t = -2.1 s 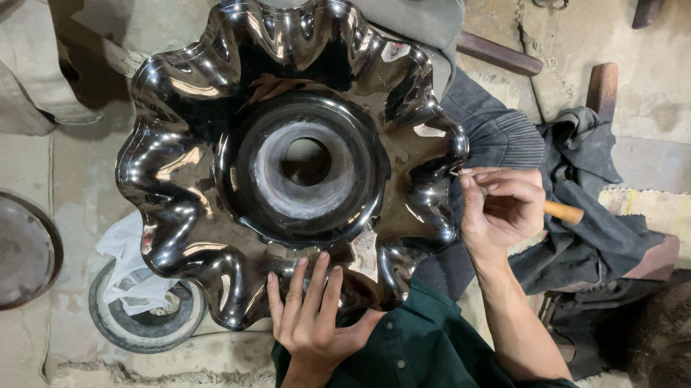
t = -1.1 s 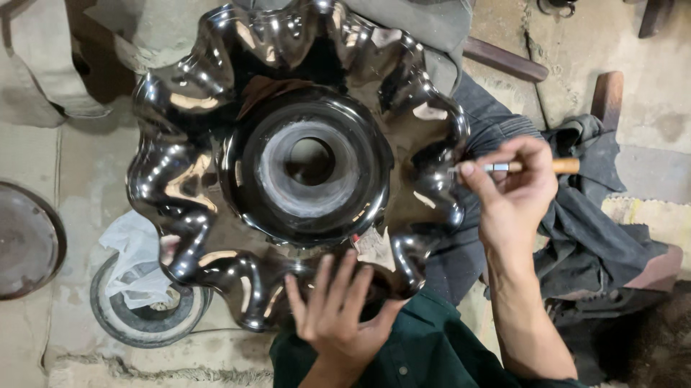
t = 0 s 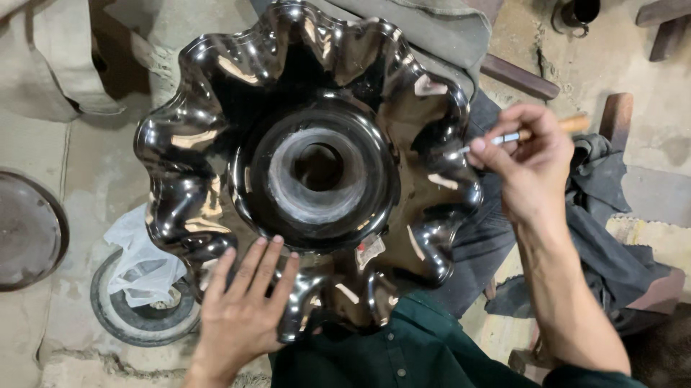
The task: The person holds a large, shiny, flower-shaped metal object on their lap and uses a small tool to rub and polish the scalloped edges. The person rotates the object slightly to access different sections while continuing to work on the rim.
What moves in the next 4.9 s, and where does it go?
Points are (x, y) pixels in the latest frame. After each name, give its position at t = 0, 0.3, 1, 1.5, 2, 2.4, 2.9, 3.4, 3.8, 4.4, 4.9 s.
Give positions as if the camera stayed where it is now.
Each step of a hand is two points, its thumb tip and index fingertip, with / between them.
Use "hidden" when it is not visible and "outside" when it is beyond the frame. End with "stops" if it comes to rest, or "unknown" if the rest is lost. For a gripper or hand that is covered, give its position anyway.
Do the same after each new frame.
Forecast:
small wooden-handled metal tool: (521, 136) (518, 75) (520, 58) (520, 50) (520, 44) (529, 51) (558, 84) (570, 133) (567, 162) (547, 192) (542, 187)
left hand: (318, 316)/(291, 258) (335, 294)/(318, 259) (323, 283)/(318, 254) (325, 280)/(319, 253) (324, 282)/(319, 254) (326, 283)/(317, 253) (344, 293)/(319, 256) (351, 294)/(319, 257) (349, 293)/(322, 258) (369, 303)/(322, 258) (352, 293)/(322, 259)
right hand: (477, 139)/(501, 114) (464, 99)/(487, 65) (459, 88)/(486, 38) (459, 88)/(483, 55) (465, 97)/(477, 57) (474, 105)/(486, 65) (488, 118)/(513, 88) (497, 135)/(540, 131) (499, 148)/(540, 157) (489, 169)/(524, 180) (483, 175)/(516, 182)

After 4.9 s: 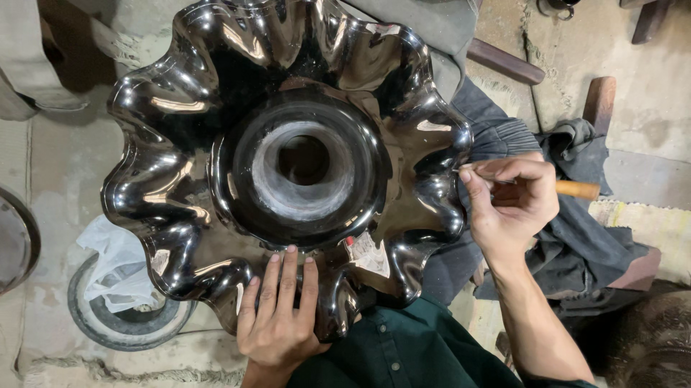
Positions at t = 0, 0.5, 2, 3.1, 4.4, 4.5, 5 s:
shiny flower-shaped metal vessel: (295, 164) (293, 164) (290, 167) (287, 171) (309, 165) stops
small wooden-handled metal tool: (526, 180) (518, 172) (531, 205) (523, 243) (564, 94) (551, 105) (554, 122)
left hand: (338, 292)/(307, 258) (341, 295)/(306, 259) (337, 301)/(305, 263) (366, 316)/(319, 266) (398, 301)/(357, 264) stops
right hand: (467, 169)/(500, 176) (460, 179)/(490, 163) (469, 213)/(502, 197) (467, 224)/(500, 238) (484, 104)/(524, 93) (482, 109)/(519, 103) (490, 117)/(517, 123)

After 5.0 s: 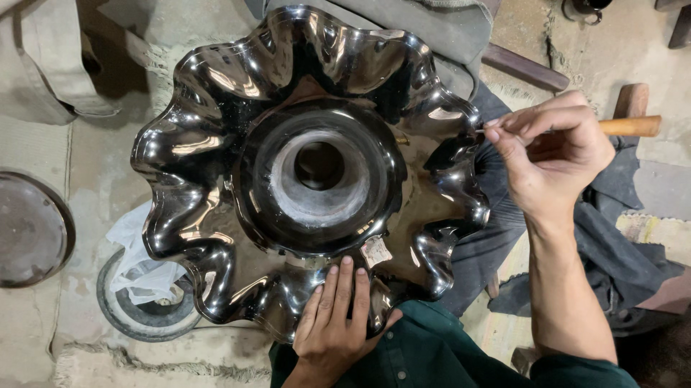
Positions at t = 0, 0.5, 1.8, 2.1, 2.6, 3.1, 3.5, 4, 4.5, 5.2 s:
small wooden-handled metal tool: (568, 128) (562, 144) (550, 165) (548, 166) (546, 162) (545, 154) (546, 158) (558, 172) (565, 202) (561, 240)
right hand: (500, 123)/(528, 129) (498, 132)/(528, 145) (487, 148)/(518, 163) (484, 154)/(517, 164) (482, 163)/(518, 160) (478, 170)/(509, 148) (482, 178)/(510, 153) (490, 190)/(521, 170) (497, 201)/(533, 192) (495, 220)/(531, 235)

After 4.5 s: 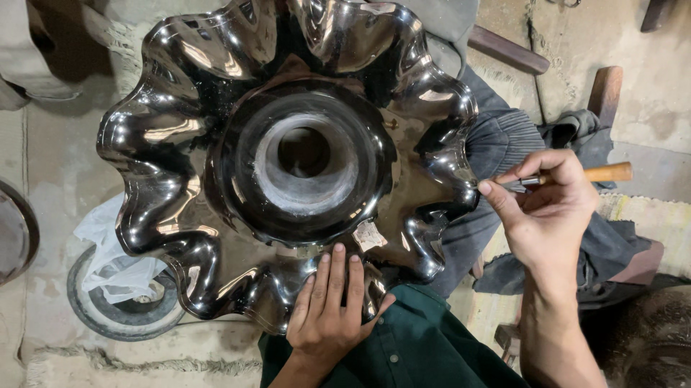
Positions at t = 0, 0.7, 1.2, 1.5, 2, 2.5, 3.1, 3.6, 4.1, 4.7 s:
shiny flower-shaped metal vessel: (296, 157) (294, 157) (295, 158) (298, 162) (288, 160) (269, 147) (280, 147) stops
small wooden-handled metal tool: (551, 179) (546, 215) (541, 222) (545, 211) (487, 210) (475, 50) (523, 23) (516, 7) (518, 11) (518, 19)
left hand: (391, 293)/(354, 257) (390, 295)/(353, 258) (395, 306)/(356, 260) (302, 309)/(262, 252) (214, 324)/(222, 261) (294, 335)/(304, 287) (350, 322)/(329, 285) (351, 306)/(328, 280) (353, 299)/(326, 278) (348, 291)/(323, 278)
right hand: (485, 180)/(520, 170) (484, 199)/(518, 212) (484, 203)/(522, 217) (498, 215)/(521, 202) (462, 210)/(455, 194) (435, 57)/(422, 49) (450, 45)/outside (447, 34)/outside (444, 33)/outside (446, 38)/(456, 19)

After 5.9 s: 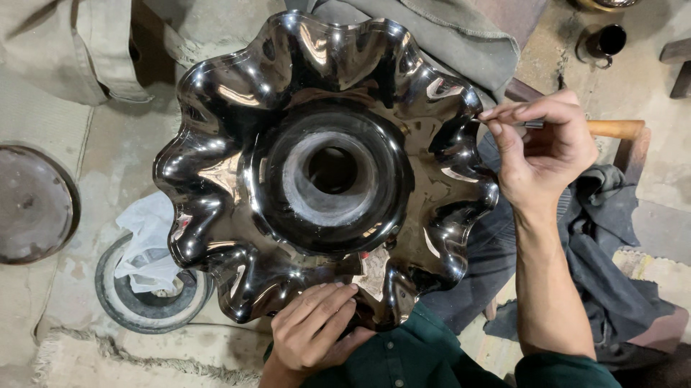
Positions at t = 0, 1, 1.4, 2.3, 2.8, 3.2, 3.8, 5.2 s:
small wooden-handled metal tool: (559, 125) (543, 136) (542, 139) (539, 126) (540, 133) (547, 136) (560, 159) (566, 235)
right hand: (496, 114)/(520, 113) (486, 132)/(504, 132) (483, 137)/(499, 143) (477, 152)/(491, 129) (483, 162)/(495, 138) (487, 163)/(500, 140) (496, 173)/(518, 158) (505, 210)/(528, 224)

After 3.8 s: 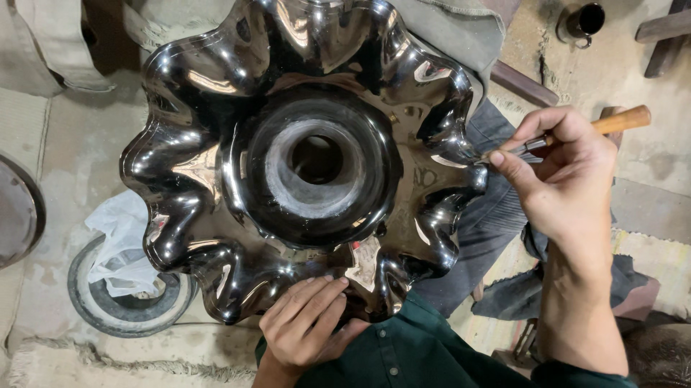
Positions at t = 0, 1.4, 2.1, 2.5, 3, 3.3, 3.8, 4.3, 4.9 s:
shiny flower-shaped metal vessel: (310, 160) (316, 163) (317, 163) (320, 171) (322, 178) (319, 176) (295, 174) (294, 164) (295, 158)
small wooden-handled metal tool: (560, 136) (567, 214) (560, 192) (495, 222) (492, 230) (463, 255) (490, 168) (539, 81) (519, 65)
left hand: (367, 316)/(342, 299) (374, 319)/(347, 302) (383, 316)/(355, 300) (405, 310)/(383, 298) (206, 242)/(144, 230) (199, 238)/(149, 204) (234, 273)/(130, 269) (250, 262)/(223, 251) (243, 256)/(234, 251)
right hand: (494, 153)/(517, 136) (504, 191)/(528, 205) (523, 181)/(548, 189) (455, 224)/(462, 201) (459, 228)/(470, 203) (455, 240)/(441, 237) (461, 159)/(458, 166) (480, 86)/(523, 42) (455, 63)/(495, 32)

